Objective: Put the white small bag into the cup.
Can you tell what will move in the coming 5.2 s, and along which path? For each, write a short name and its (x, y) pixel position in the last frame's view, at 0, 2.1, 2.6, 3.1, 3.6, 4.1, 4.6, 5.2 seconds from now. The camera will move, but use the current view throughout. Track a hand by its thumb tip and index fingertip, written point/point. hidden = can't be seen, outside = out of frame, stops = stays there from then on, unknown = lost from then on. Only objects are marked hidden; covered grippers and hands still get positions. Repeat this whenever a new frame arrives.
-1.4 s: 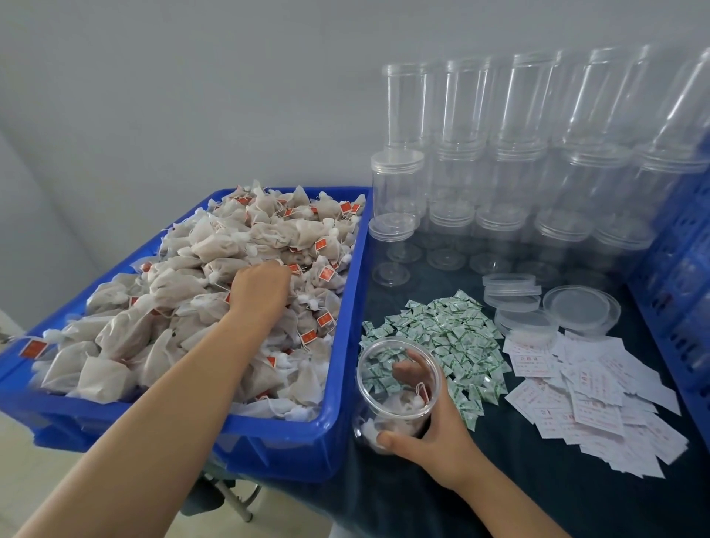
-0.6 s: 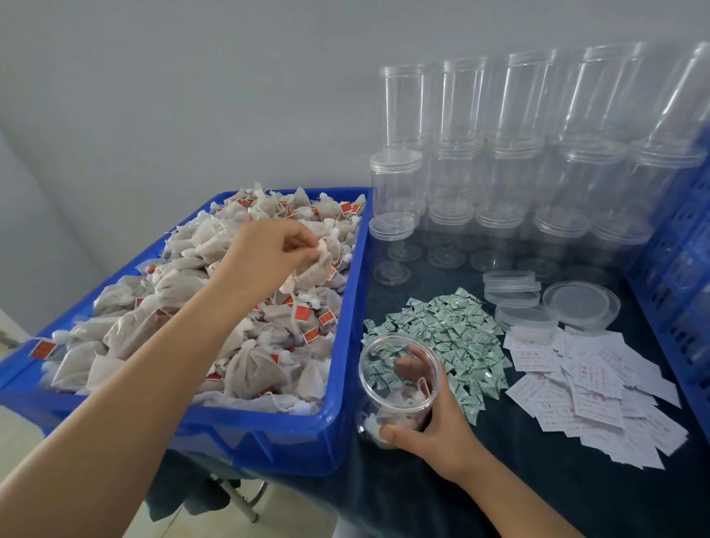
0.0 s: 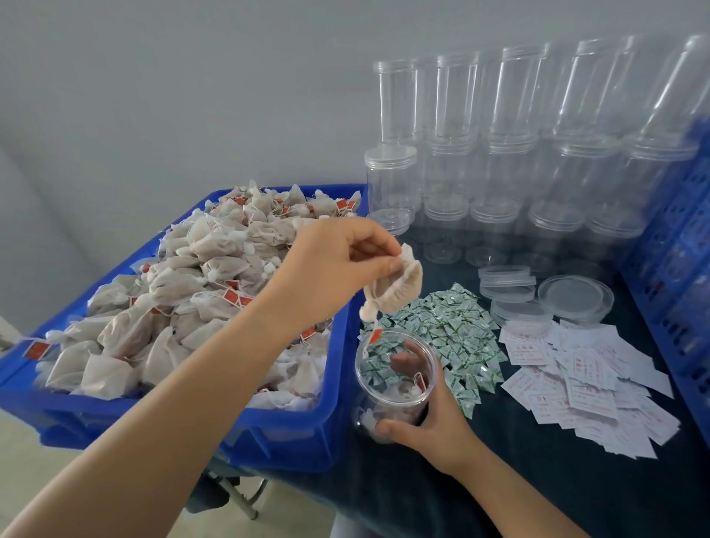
small white tea bag: (394, 284) hidden (395, 404) (388, 393) stops
small white tea bag: hidden hidden hidden hidden hidden (294, 310) (298, 289) (341, 241)

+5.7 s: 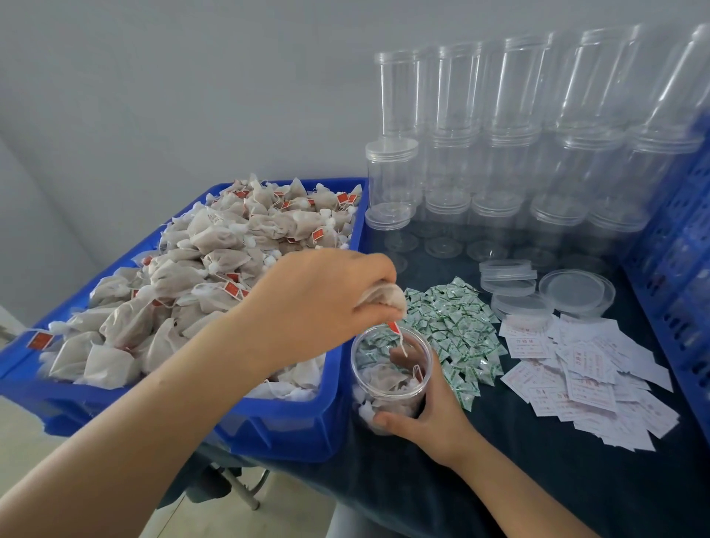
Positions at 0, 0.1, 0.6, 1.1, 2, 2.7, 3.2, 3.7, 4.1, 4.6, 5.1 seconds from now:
small white tea bag: (383, 298) (385, 317) (403, 357) (404, 370) (394, 398) (392, 402) (390, 404) (388, 381) stops
left hand: (405, 305)/(392, 287) (408, 321)/(395, 300) (413, 356)/(416, 330) (401, 358)/(391, 357) (400, 379)/(401, 386) unknown

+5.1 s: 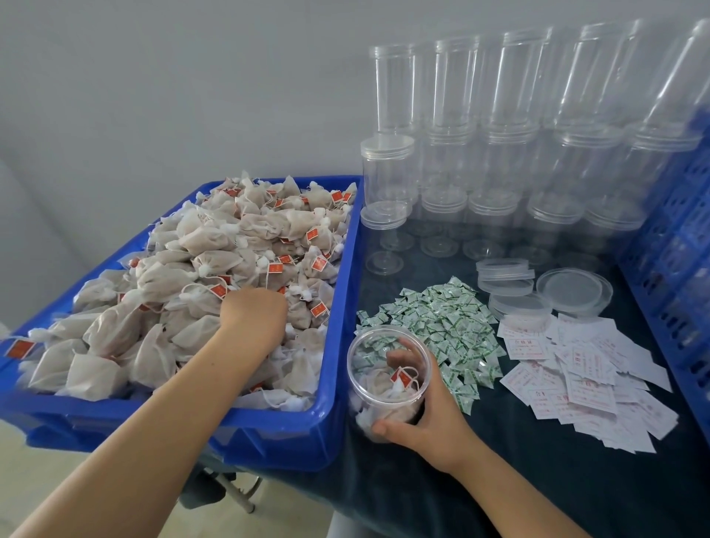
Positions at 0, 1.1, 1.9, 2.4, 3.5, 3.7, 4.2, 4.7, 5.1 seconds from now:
small white tea bag: hidden (296, 288) (352, 260) (404, 305) (402, 361) (400, 365) (399, 379) (397, 388) (395, 394)
left hand: (269, 323)/(267, 321) (303, 276)/(292, 282) (371, 249)/(380, 244) (420, 297)/(436, 288) (412, 350)/(407, 349) (400, 346)/(400, 350) (389, 349)/(397, 353) (394, 373)/(392, 374) (385, 386)/(383, 382)

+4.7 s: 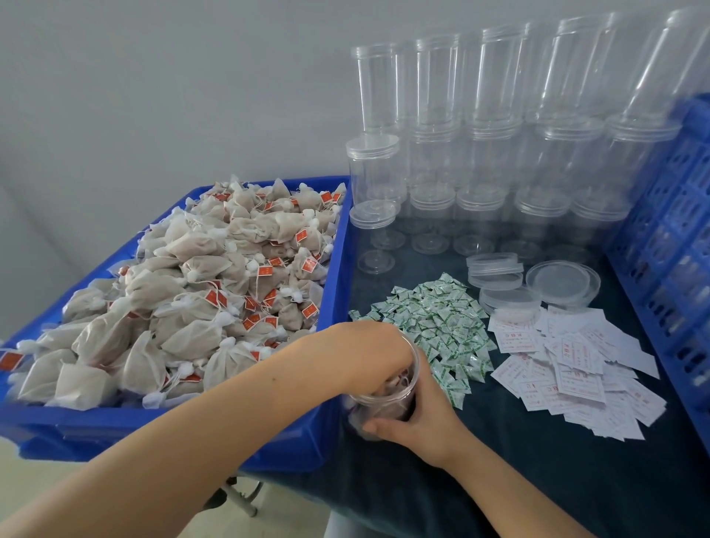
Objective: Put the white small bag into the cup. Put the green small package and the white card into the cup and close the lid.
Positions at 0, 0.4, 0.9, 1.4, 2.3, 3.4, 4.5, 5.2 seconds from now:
open clear plastic cup: (380, 388) (381, 387) (377, 386) (377, 381) (378, 380) (379, 382) (381, 389) (430, 392)
left hand: (384, 371)/(382, 372) (377, 385)/(375, 381) (414, 353)/(416, 363) (407, 313)/(407, 309) (406, 327)/(416, 323) (392, 320)/(408, 311) (392, 365)/(383, 374) (432, 387)/(424, 397)
right hand: (360, 421)/(381, 336) (359, 425)/(381, 337) (356, 420)/(378, 338) (354, 421)/(379, 334) (356, 419)/(382, 334) (358, 423)/(382, 338) (355, 414)/(384, 329) (405, 426)/(426, 339)

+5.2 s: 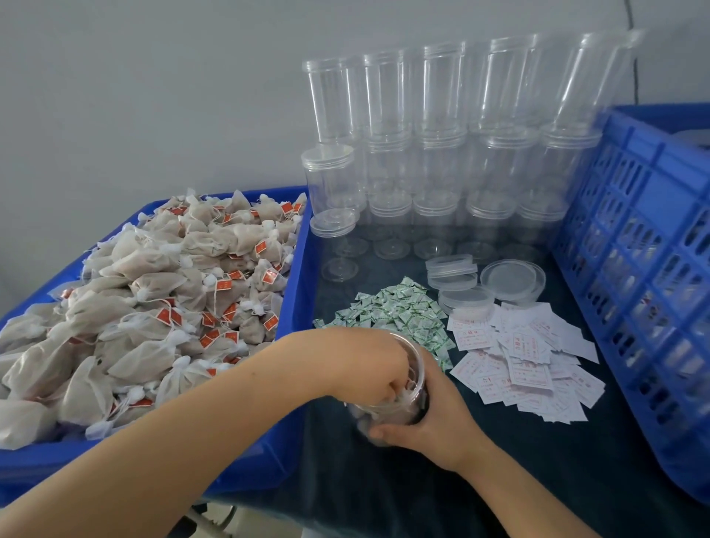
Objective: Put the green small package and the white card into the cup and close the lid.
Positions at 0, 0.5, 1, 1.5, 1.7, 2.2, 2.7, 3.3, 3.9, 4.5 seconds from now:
open clear plastic cup: (388, 394) (477, 394) (481, 398) (481, 395) (480, 397) (481, 397) (480, 402) (483, 404) (476, 395) (487, 384)
white card with red print: hidden hidden hidden (518, 337) (519, 336) (506, 283) (488, 378) (485, 407) (475, 406) (486, 392)
left hand: (391, 389)/(385, 399) (505, 316)/(504, 308) (529, 353)/(505, 328) (516, 338)/(513, 331) (513, 332)/(505, 328) (500, 271)/(516, 267) (494, 357)/(506, 360) (491, 375)/(507, 383) (460, 297)/(475, 287) (444, 347)/(458, 345)
right hand: (366, 430)/(382, 342) (453, 437)/(477, 349) (462, 430)/(481, 350) (462, 432)/(482, 354) (460, 431)/(481, 354) (458, 431)/(481, 355) (461, 426)/(485, 350) (464, 430)/(486, 354) (458, 428)/(488, 308) (472, 388)/(448, 316)

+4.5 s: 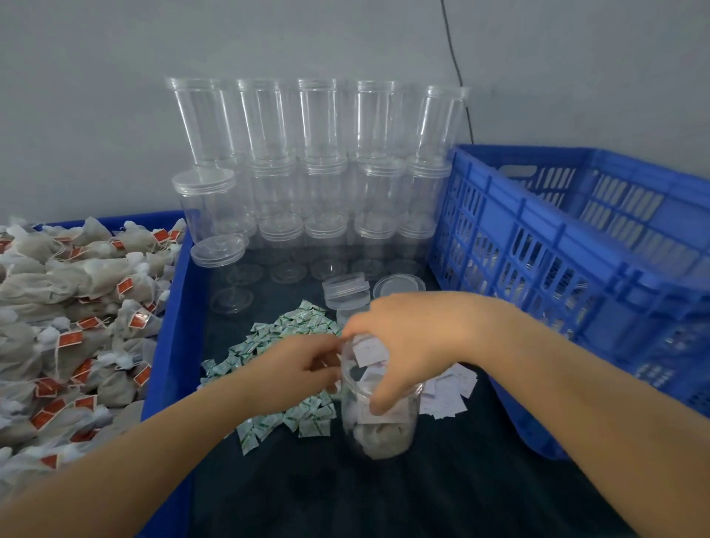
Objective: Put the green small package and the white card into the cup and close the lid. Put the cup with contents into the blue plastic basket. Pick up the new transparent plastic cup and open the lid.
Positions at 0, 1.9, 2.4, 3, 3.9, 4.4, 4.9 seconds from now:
clear plastic cup with lid: (378, 119) (378, 119) (378, 119) (378, 119) (376, 118) (315, 255) (325, 330)
left hand: (341, 369)/(354, 365) (350, 389)/(369, 373) (347, 374)/(359, 363) (342, 351)/(350, 342) (341, 337)/(351, 328) (316, 301)/(274, 235) (310, 350)/(329, 299)
right hand: (367, 408)/(342, 339) (550, 275)/(540, 256) (552, 200)/(541, 188) (402, 129)/(415, 122) (353, 76)/(397, 53) (302, 227)/(326, 234) (348, 285)/(345, 327)

